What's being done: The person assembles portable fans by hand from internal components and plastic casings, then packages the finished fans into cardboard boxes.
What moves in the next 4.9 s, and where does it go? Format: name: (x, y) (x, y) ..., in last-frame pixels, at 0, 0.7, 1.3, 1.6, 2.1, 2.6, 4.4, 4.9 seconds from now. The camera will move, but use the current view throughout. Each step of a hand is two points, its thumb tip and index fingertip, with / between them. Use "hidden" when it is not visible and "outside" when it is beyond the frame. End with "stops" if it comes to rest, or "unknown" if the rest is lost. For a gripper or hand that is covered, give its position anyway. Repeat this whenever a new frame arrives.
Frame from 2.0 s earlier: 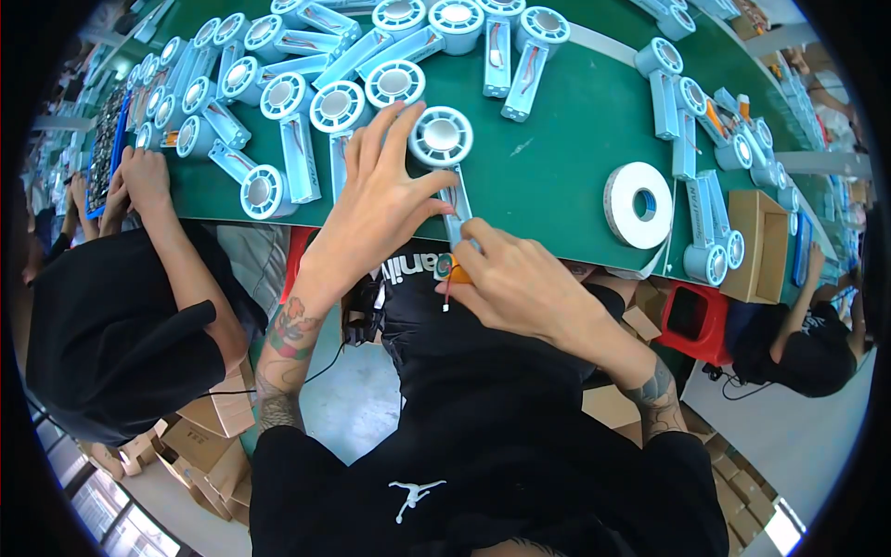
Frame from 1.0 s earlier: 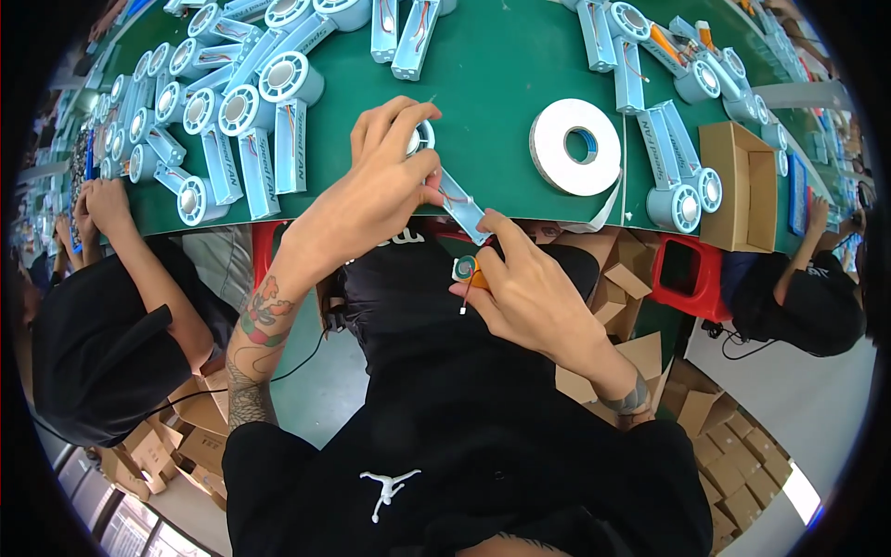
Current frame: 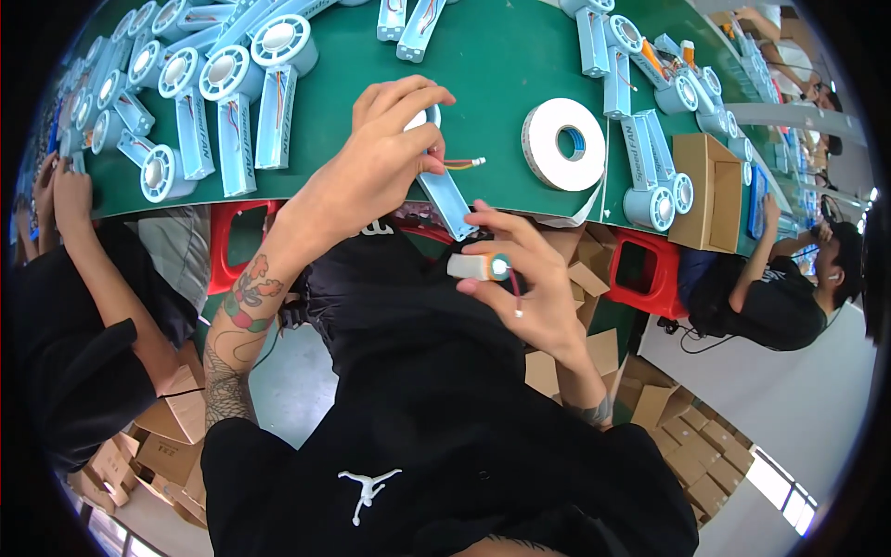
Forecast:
light blue fan casing with wires: (437, 174) (452, 156) (451, 153) (448, 147) (440, 126) (435, 122) (449, 75) (447, 81)
orange battery with wire: (479, 266) (507, 172) (473, 169) (458, 164) (451, 145) (462, 168) (478, 115) hidden
left hand: (428, 160)/(422, 157) (431, 136)/(431, 138) (435, 128)/(437, 131) (439, 126)/(435, 128) (435, 125)/(432, 126) (431, 130)/(428, 127) (483, 142)/(480, 93) (483, 120)/(502, 75)
right hand: (464, 279)/(481, 252) (497, 189)/(534, 168) (471, 189)/(478, 166) (464, 173)/(464, 161) (455, 175)/(447, 165) (449, 183)/(434, 134) (478, 155)/(470, 133) (479, 145)/(499, 123)

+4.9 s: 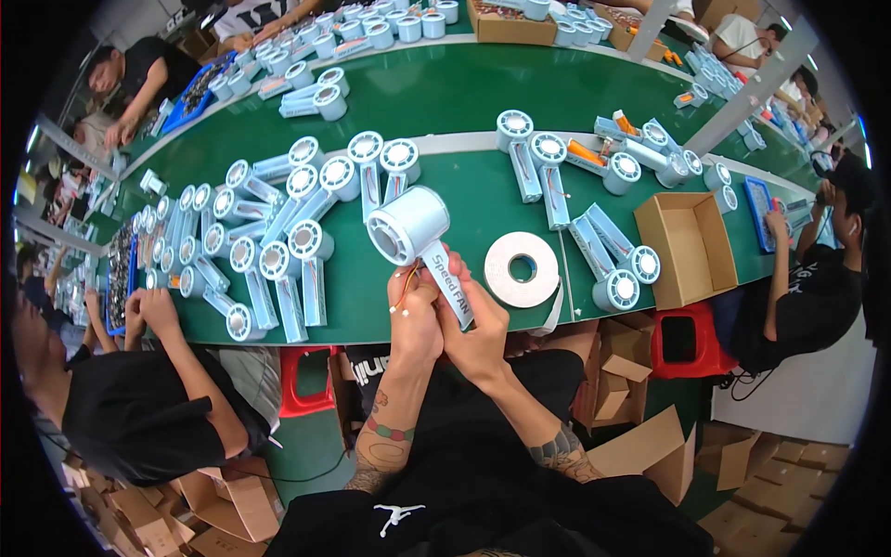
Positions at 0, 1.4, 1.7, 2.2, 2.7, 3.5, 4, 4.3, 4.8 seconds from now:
light blue fan casing with wires: (423, 248) (471, 83) (431, 97) (431, 97) (431, 97) (431, 97) hidden hidden hidden
empty lidless cardboard box: (686, 248) (686, 248) (686, 248) (686, 248) (686, 248) (708, 389) (610, 305) stops
left hand: (440, 278)/(444, 242) (569, 80)/(567, 97) (645, 99)/(637, 119) unknown
right hand: (440, 296)/(448, 278) (559, 436)/(565, 427) (561, 499)/(556, 494) (551, 486)/(540, 485) (646, 414)/(644, 406) (673, 455)/(681, 445) (611, 345)/(620, 337) (606, 394)/(623, 398) (598, 409)/(619, 401)

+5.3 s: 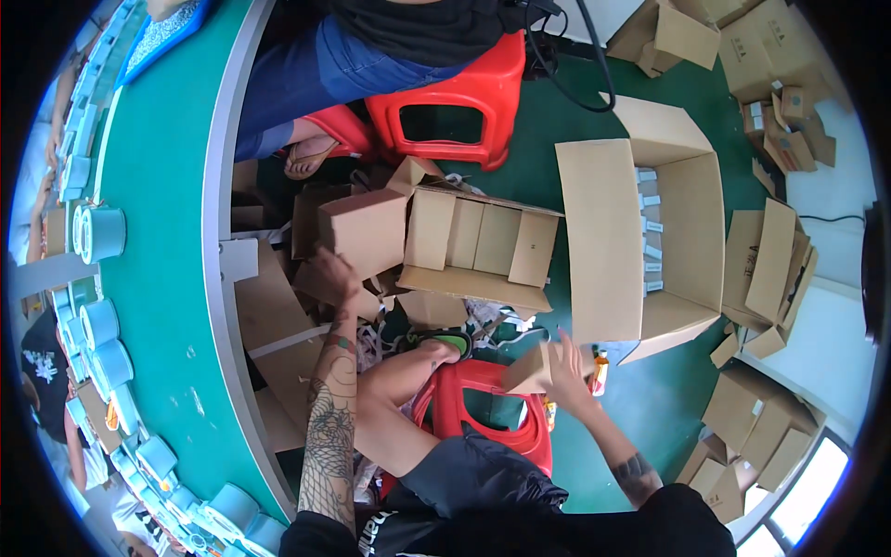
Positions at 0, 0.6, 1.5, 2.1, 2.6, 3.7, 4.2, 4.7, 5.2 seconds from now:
large open cardboard carton: (480, 248) (492, 254) (474, 262) (480, 259) (485, 258) (477, 264) (473, 267) (475, 268) (473, 261)
left hand: (353, 264)/(330, 240) (440, 268)/(439, 236) (402, 262)/(400, 266) (406, 259)/(404, 264) (405, 257)/(404, 261) (495, 234)/(485, 226) (498, 232)/(487, 225) (505, 232)/(494, 225) (497, 229)/(489, 228)
right hand: (543, 372)/(547, 341) (541, 247)/(557, 249) (535, 255)/(551, 247) (542, 213)/(553, 208) (534, 225)/(549, 216) (532, 229)/(543, 227) (537, 226)/(544, 227) (540, 229)/(548, 222) (508, 243)/(522, 226)

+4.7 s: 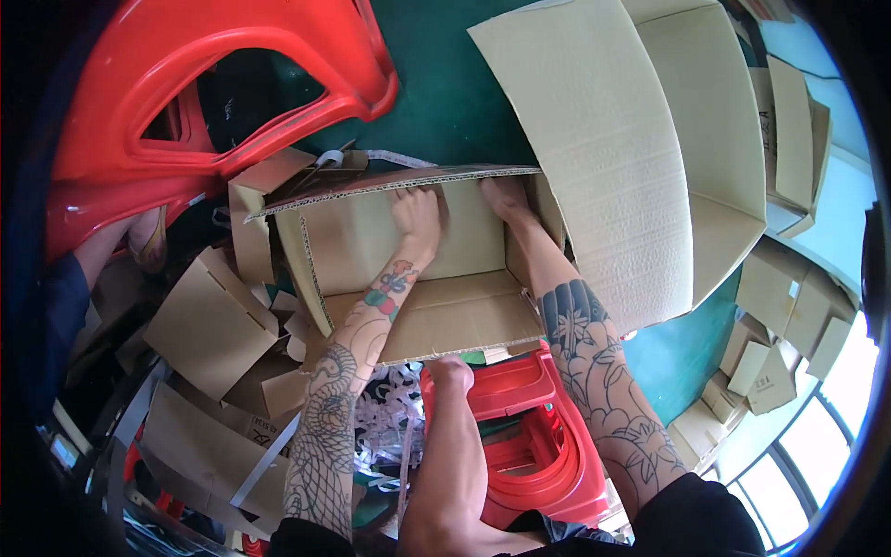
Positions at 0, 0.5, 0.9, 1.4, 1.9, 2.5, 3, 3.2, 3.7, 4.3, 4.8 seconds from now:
large open cardboard carton: (415, 265) (408, 264) (410, 266) (409, 271) (414, 279) (413, 285) (418, 286) (419, 291) (413, 290) (413, 367) (413, 367)
cardboard box of batteries: hidden hidden hidden hidden hidden hidden (452, 275) (447, 276) (452, 269) (453, 268) outside
left hand: (434, 195)/(414, 193) (420, 199)/(408, 203) (406, 208)/(406, 203) (384, 257)/(353, 217) (396, 263)/(367, 213) (427, 248)/(423, 210) (449, 241)/(449, 219) (450, 246)/(452, 225) (438, 264)/(457, 237) (344, 392)/(332, 370) (369, 537)/(384, 498)
right hand: (483, 171)/(490, 154) (444, 217)/(455, 182) (436, 220)/(439, 178) (432, 218)/(434, 174) (450, 235)/(454, 194) (450, 232)/(453, 198) (459, 244)/(463, 221) (460, 249)/(461, 217) (472, 270)/(457, 217) (479, 301)/(481, 255) unknown

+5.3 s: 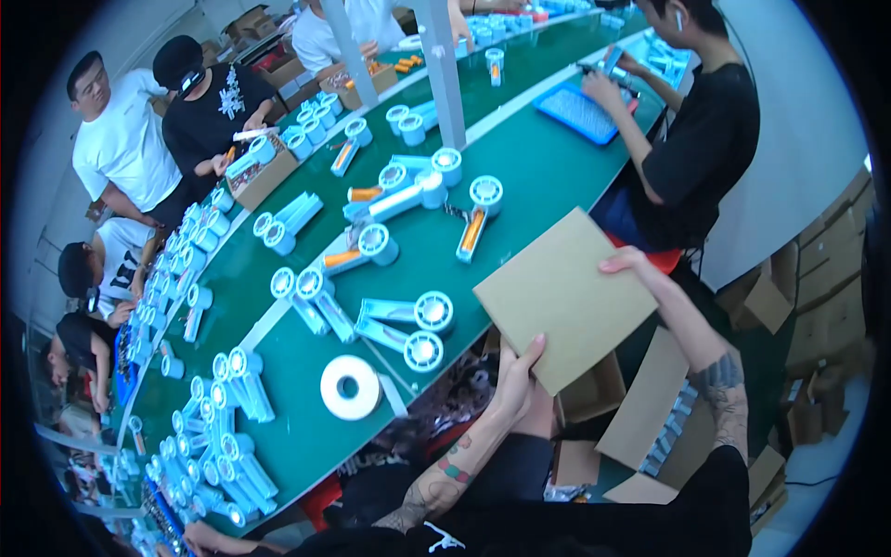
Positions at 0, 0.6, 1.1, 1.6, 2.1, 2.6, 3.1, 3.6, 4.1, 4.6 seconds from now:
cardboard box of batteries: (568, 299) (509, 238) (505, 228) (493, 228) (490, 231) stops
light blue handheld fan: (414, 195) (414, 195) (414, 195) (414, 195) (414, 195) (414, 195) (324, 225) (317, 230) (411, 154) (561, 162)
left hand: (542, 339)/(534, 320) (494, 270)/(472, 258) (478, 258)/(462, 249) (479, 269)/(453, 254) (496, 334)/(492, 293) (429, 349)/(445, 336) (310, 231)/(305, 223) (313, 248)/(306, 232) (389, 167)/(400, 139) (550, 164)/(559, 151)
right hand: (608, 266)/(598, 268) (540, 199)/(536, 215) (536, 169)/(511, 189) (527, 207)/(543, 209) (542, 266)/(532, 232) (551, 249)/(531, 234) (558, 247)/(533, 231) (556, 250)/(530, 229) (546, 254)/(533, 230) (534, 272)/(522, 231)

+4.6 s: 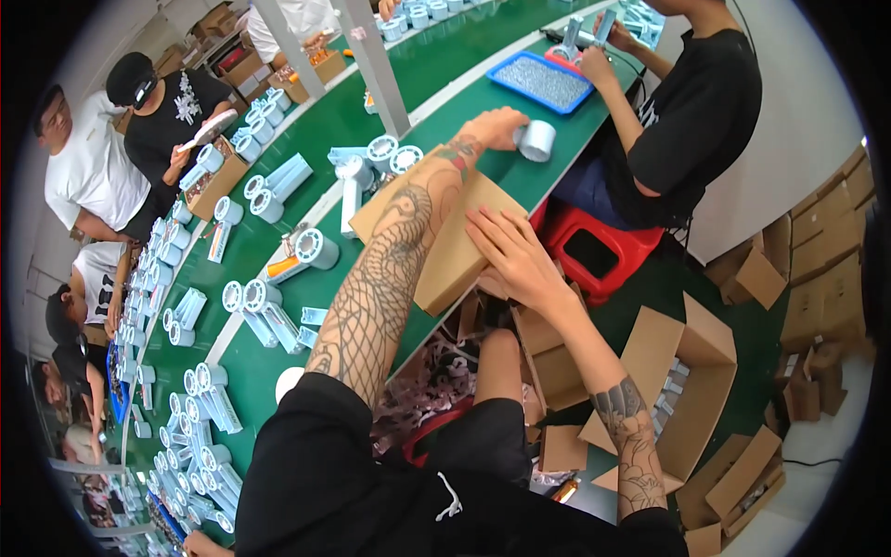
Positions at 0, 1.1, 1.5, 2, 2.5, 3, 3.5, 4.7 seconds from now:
cardboard box of batteries: (445, 234) (436, 222) (450, 229) (430, 237) (444, 230) (451, 226) (431, 229) (418, 256)
cardboard box lid: hidden (435, 207) (452, 211) (357, 148) (332, 132) (344, 103) (585, 254) (530, 382)
light blue handheld fan: (526, 138) (505, 145) stops
left hand: (512, 142)/(522, 126) (452, 292)/(437, 241) (451, 294)/(420, 223) (345, 176)/(332, 151) (373, 206)/(367, 192) (364, 206)/(366, 192) (356, 220)/(359, 194) (420, 426)/(429, 428)
right hand: (489, 269)/(469, 227) (489, 235)/(485, 234) (512, 167)/(520, 160) (350, 114)/(307, 90) (310, 97)/(305, 95) (328, 41)/(337, 37) (670, 148)/(669, 142) (388, 222)/(379, 213)

